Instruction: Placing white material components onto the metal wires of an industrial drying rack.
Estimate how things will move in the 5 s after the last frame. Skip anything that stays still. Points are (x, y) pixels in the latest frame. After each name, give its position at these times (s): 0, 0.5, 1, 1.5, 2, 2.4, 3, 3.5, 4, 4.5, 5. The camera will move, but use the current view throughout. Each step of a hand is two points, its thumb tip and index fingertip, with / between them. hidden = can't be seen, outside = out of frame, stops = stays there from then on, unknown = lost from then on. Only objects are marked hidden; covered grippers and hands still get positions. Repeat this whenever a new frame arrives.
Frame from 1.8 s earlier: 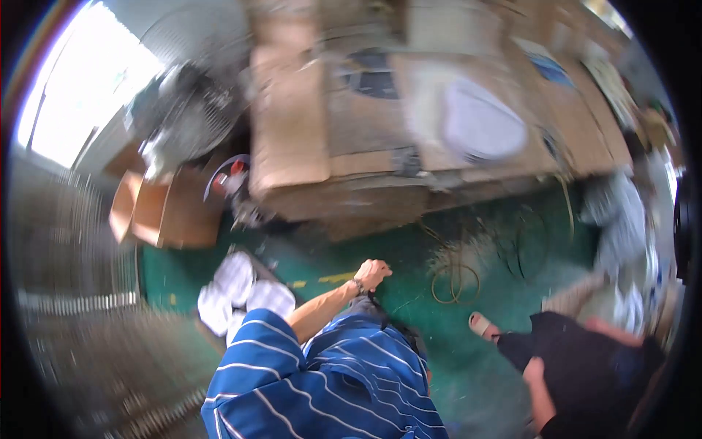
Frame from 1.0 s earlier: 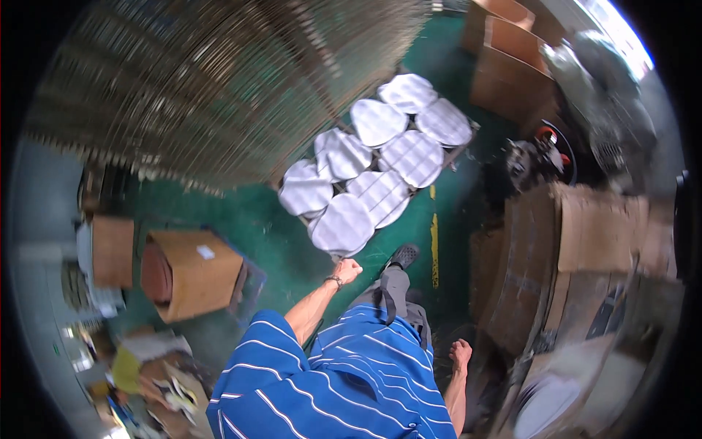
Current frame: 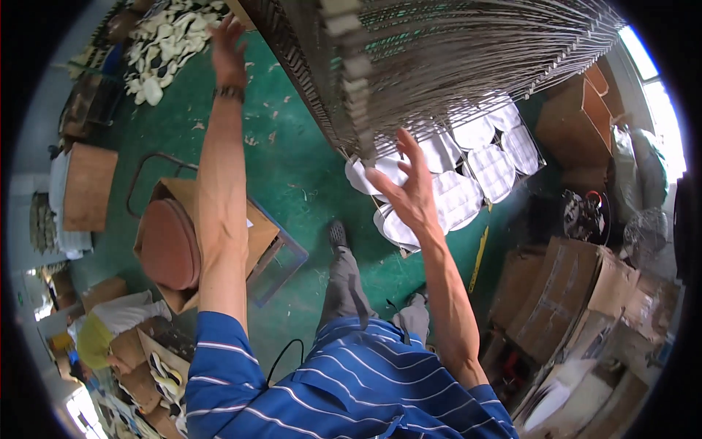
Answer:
metal wire drying rack: (422, 82) (404, 86) (483, 121) (483, 111) (485, 103) (501, 116) (405, 61) (382, 56) (418, 102) (420, 67) (411, 61)
left hand: (206, 35)/(229, 25) (266, 6)/(270, 3) (298, 74)/(307, 80) (300, 78)/(314, 84) (295, 77)/(311, 85) (302, 78)/(309, 80) (224, 110)/(243, 90) (202, 124)/(226, 116) (195, 166)/(215, 154) (176, 139)/(200, 134) (172, 140)/(195, 126)
right hand: (374, 175)/(406, 136) (357, 142)/(391, 126) (433, 214)/(453, 208) (433, 212)/(450, 215) (431, 213)/(451, 207) (437, 216)/(451, 212) (365, 227)/(396, 230) (344, 242)/(376, 243) (328, 245)/(347, 240) (324, 236)/(356, 231) (316, 241)/(346, 236)

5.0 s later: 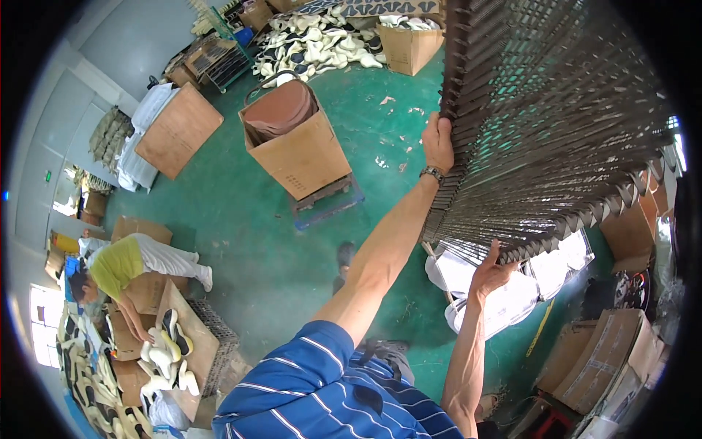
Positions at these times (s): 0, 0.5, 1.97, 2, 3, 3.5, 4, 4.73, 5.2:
metal wire drying rack: (543, 148) (491, 125) (548, 173) stops
hinged wire grid shelf: hidden hidden (537, 272) (537, 272) (537, 272) (531, 271) (570, 223) hidden hidden
left hand: (444, 116)/(444, 120) (431, 113)/(427, 112) (432, 363)/(427, 365) (448, 363)/(445, 366) (539, 317)/(535, 315) (525, 309)/(525, 300) (576, 251)/(585, 239) (560, 214)/(563, 198) (593, 343)/(595, 340)
right hand: (498, 242)/(512, 246) (481, 242)/(497, 243) (517, 380)/(517, 377) (520, 385)/(520, 382) (536, 408)/(532, 408) outside outside outside outside

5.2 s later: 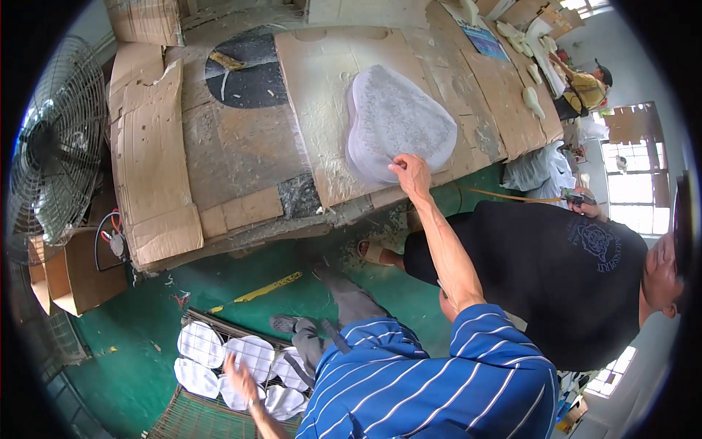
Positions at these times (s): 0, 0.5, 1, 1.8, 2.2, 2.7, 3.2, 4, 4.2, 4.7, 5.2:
white saddle-shaped fabric piece: (404, 121) (416, 78) (205, 16) (260, 426) (265, 427) (293, 368) (301, 348) (294, 368) stops
white saddle-shaped fabric piece: hidden (397, 130) (397, 130) (397, 130) (397, 130) (397, 130) (397, 130) (397, 130) (397, 130) (397, 130) (403, 115)
left hand: (243, 362)/(234, 355) (387, 186)/(383, 167) (338, 172)/(326, 159) (265, 419)/(263, 414) (279, 420)/(275, 417) (314, 368)/(311, 365) (323, 348)/(321, 346) (281, 359)/(272, 364) (280, 367)/(274, 373) (275, 364)/(265, 363) (276, 359)/(270, 356)
right hand: (391, 167)/(397, 163) (426, 39)/(431, 44) (226, 60)/(215, 39) (265, 421)/(261, 420) (273, 421)/(269, 423) (286, 364)/(283, 365) (287, 345)/(285, 343) (296, 324)/(295, 321) (299, 329)/(298, 326) (292, 295)/(291, 289) (388, 156)/(395, 145)

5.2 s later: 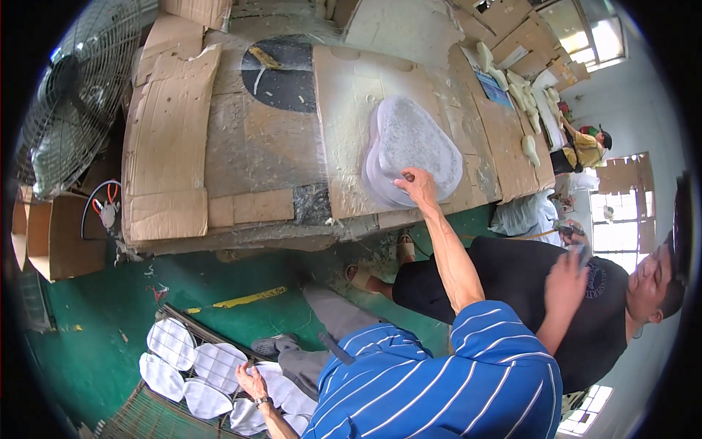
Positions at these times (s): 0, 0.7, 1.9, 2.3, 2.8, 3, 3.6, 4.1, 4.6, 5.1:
white saddle-shaped fabric piece: (417, 145) (379, 73) (192, 416) (212, 378) (218, 365) stops
white saddle-shaped fabric piece: hidden (412, 160) (412, 160) (412, 160) (412, 160) (412, 160) (412, 160) (412, 160) (416, 151) (426, 117)
left hand: (254, 368)/(247, 365) (271, 305)/(271, 293) (216, 403)/(207, 396) (241, 360)/(237, 356) (250, 358)/(252, 354) (252, 358)/(258, 358) (225, 395)/(221, 394) (229, 386)/(226, 381) (226, 339)/(223, 336) (222, 307)/(220, 302)
right hand: (397, 181)/(404, 173) (364, 88)/(368, 78) (206, 395)/(200, 399) (232, 357)/(229, 360) (250, 326)/(245, 327) (256, 327)/(250, 325) (265, 347)/(259, 338) (314, 271)/(315, 264) (394, 189)/(403, 179) (413, 110)/(418, 112)

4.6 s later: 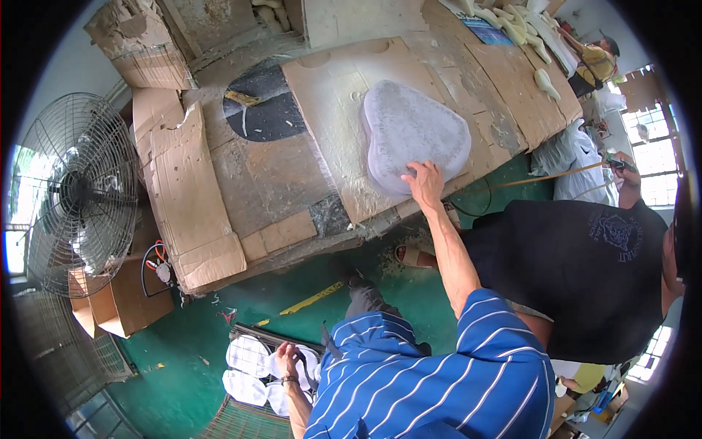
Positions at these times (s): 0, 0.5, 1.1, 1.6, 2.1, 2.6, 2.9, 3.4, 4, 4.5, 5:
hinged wire grid shelf: hidden hidden hidden hidden hidden hidden hidden hidden hidden (309, 437) (307, 377)
white saddle-shaped fabric piece: (415, 134) (405, 104) (179, 284) (230, 393) (229, 381) (246, 355) stops
left hand: (290, 345)/(288, 342) (278, 322)/(276, 317) (256, 307)/(216, 313) (239, 380)/(239, 376) (240, 380)/(240, 380) (267, 356)/(268, 356) (274, 357)/(273, 360) (288, 362)/(283, 370) (276, 394)/(275, 399) outside (286, 376)/(289, 375)
right hand: (406, 176)/(413, 164) (391, 100)/(397, 100) (210, 317)/(210, 305) (227, 394)/(221, 377) (268, 357)/(265, 349) (292, 343)/(292, 335) (294, 340)/(294, 333) (300, 339)/(300, 333) (289, 355)/(289, 349) (291, 355)/(289, 349) (317, 317)/(317, 309)

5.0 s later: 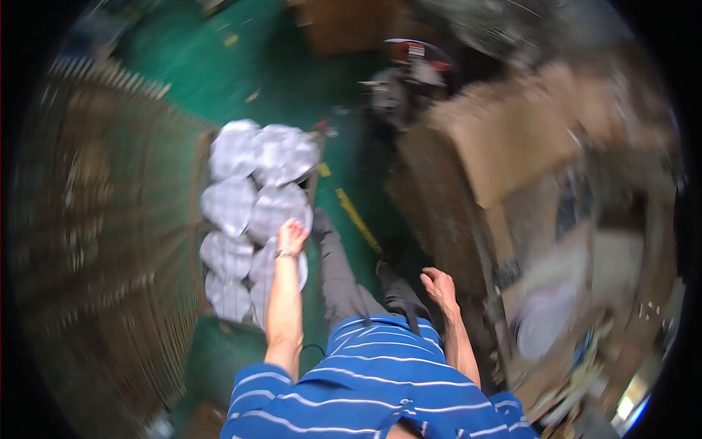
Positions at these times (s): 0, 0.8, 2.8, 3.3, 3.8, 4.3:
white saddle-shaped fabric piece: (545, 322) (553, 319) (215, 329) (224, 304) (212, 311) hidden
left hand: (289, 219)/(291, 222) (339, 222)/(334, 212) (220, 330)/(217, 329) (254, 296)/(259, 298) (278, 289)/(277, 284) (323, 253)/(322, 245)
right hand: (422, 274)/(422, 269) (536, 319)/(535, 322) (290, 286)/(282, 279) (302, 282)/(298, 274) (376, 277)/(377, 265) (471, 292)/(474, 285)

